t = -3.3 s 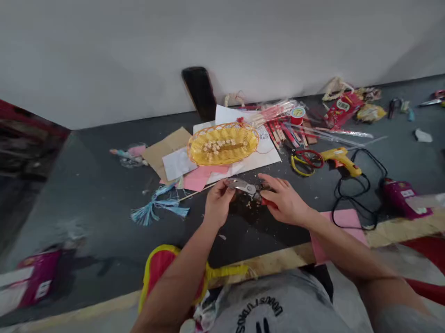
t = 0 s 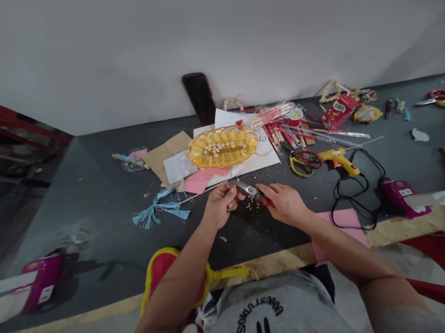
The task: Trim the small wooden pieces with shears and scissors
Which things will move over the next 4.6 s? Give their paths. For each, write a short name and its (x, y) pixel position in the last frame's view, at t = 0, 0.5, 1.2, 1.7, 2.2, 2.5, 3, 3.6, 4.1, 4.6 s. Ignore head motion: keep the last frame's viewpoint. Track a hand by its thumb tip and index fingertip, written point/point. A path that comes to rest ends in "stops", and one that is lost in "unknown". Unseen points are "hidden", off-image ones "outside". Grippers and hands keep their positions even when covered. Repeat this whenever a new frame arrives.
red-handled metal shears: (256, 193) (269, 186) (269, 185) (274, 173) (286, 168) (261, 183) (255, 192) (254, 193) (255, 196) (256, 198)
small wooden piece: (231, 186) (227, 181) (224, 181) (216, 179) (228, 181) (229, 181) (230, 185) (228, 186) stops
left hand: (239, 189)/(234, 193) (231, 182)/(228, 187) (229, 181)/(225, 185) (223, 179)/(221, 183) (233, 184)/(232, 185) (234, 184)/(233, 186) (235, 185)/(235, 186) (236, 187)/(235, 187) (237, 188)/(237, 189) (239, 190)/(235, 194)
right hand: (266, 200)/(256, 187) (273, 193)/(266, 186) (276, 188)/(269, 183) (279, 181)/(280, 180) (279, 183)/(279, 177) (273, 195)/(266, 192) (267, 201)/(260, 198) (264, 202)/(259, 201) (265, 202)/(255, 183) (267, 203)/(257, 189)

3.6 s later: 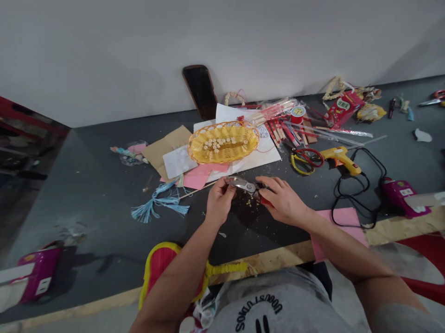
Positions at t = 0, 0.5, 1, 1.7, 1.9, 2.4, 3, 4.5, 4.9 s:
red-handled metal shears: (254, 190) (255, 192) (256, 194) (258, 193) (257, 191) (259, 195) stops
small wooden piece: (229, 182) (228, 184) (228, 185) (231, 184) (229, 184) (232, 190) (230, 185) (234, 190) (230, 186)
left hand: (236, 182)/(236, 183) (237, 183)/(238, 185) (239, 186)/(236, 190) (242, 186)/(238, 188) (239, 183)/(237, 188) (240, 193)/(233, 193) (241, 187)/(237, 190) (241, 194)/(237, 192) (242, 188)/(235, 191)
right hand: (265, 199)/(259, 198) (265, 199)/(256, 180) (267, 200)/(257, 186) (269, 199)/(259, 187) (267, 197)/(258, 182) (271, 201)/(257, 186) (268, 199)/(258, 184) (272, 202)/(259, 190) (268, 199)/(258, 184)

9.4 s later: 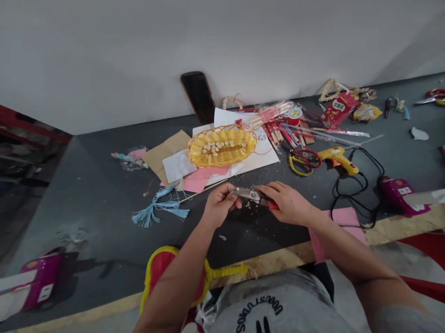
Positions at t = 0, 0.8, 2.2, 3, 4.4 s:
red-handled metal shears: (259, 198) (271, 179) (277, 180) stops
small wooden piece: (235, 191) (237, 189) (230, 182) (234, 183) (238, 185)
left hand: (240, 193)/(235, 199) (240, 187)/(237, 192) (234, 185)/(232, 184) (236, 186)/(236, 184) (238, 188)/(239, 187)
right hand: (271, 205)/(255, 189) (274, 188)/(275, 173) (259, 191)/(252, 194) (266, 195)/(254, 196) (261, 191)/(261, 197)

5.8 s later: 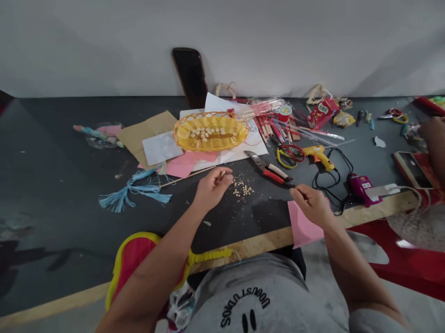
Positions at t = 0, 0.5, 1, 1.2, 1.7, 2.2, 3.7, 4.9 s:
red-handled metal shears: (266, 168) (268, 168) (270, 168) (277, 167) (261, 160) (243, 176) stops
small wooden piece: (231, 175) (225, 173) (226, 172) (227, 171) (223, 168) (217, 168) (213, 174) (214, 174)
left hand: (232, 176)/(232, 174) (225, 171)/(224, 172) (227, 173)/(226, 173) (226, 172)/(227, 173) (224, 169)/(224, 171) (219, 170)/(219, 169) (222, 173)/(220, 175) (223, 172)/(223, 175)
right hand: (291, 191)/(299, 202) (274, 180)/(272, 169) (270, 172)/(271, 173) (272, 176)/(268, 174) (261, 184)/(255, 175) (255, 187)/(248, 183) stops

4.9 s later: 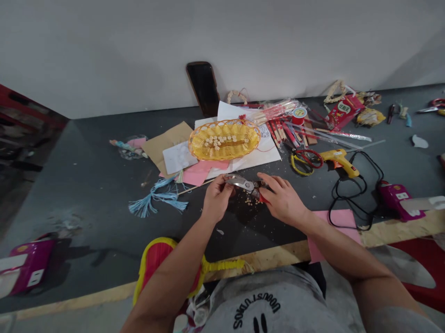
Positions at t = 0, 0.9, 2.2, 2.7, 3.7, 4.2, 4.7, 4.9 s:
red-handled metal shears: (254, 189) (255, 191) (255, 189) (256, 194) (258, 183) (296, 157) (271, 180) (269, 180)
small wooden piece: (226, 182) (228, 183) (226, 184) (228, 186) (236, 181) (236, 181) (229, 175) (220, 173)
left hand: (235, 181)/(235, 183) (238, 181)/(238, 187) (237, 181)/(233, 185) (241, 188)/(234, 188) (240, 182)/(235, 183) (241, 182)/(236, 184) (235, 177)/(229, 180) (227, 173)/(223, 176)
right hand: (265, 196)/(258, 194) (268, 197)/(257, 184) (268, 197)/(259, 183) (269, 200)/(254, 180) (264, 190)/(261, 174) (290, 169)/(291, 165) (276, 182)/(273, 180) (270, 188)/(273, 183)

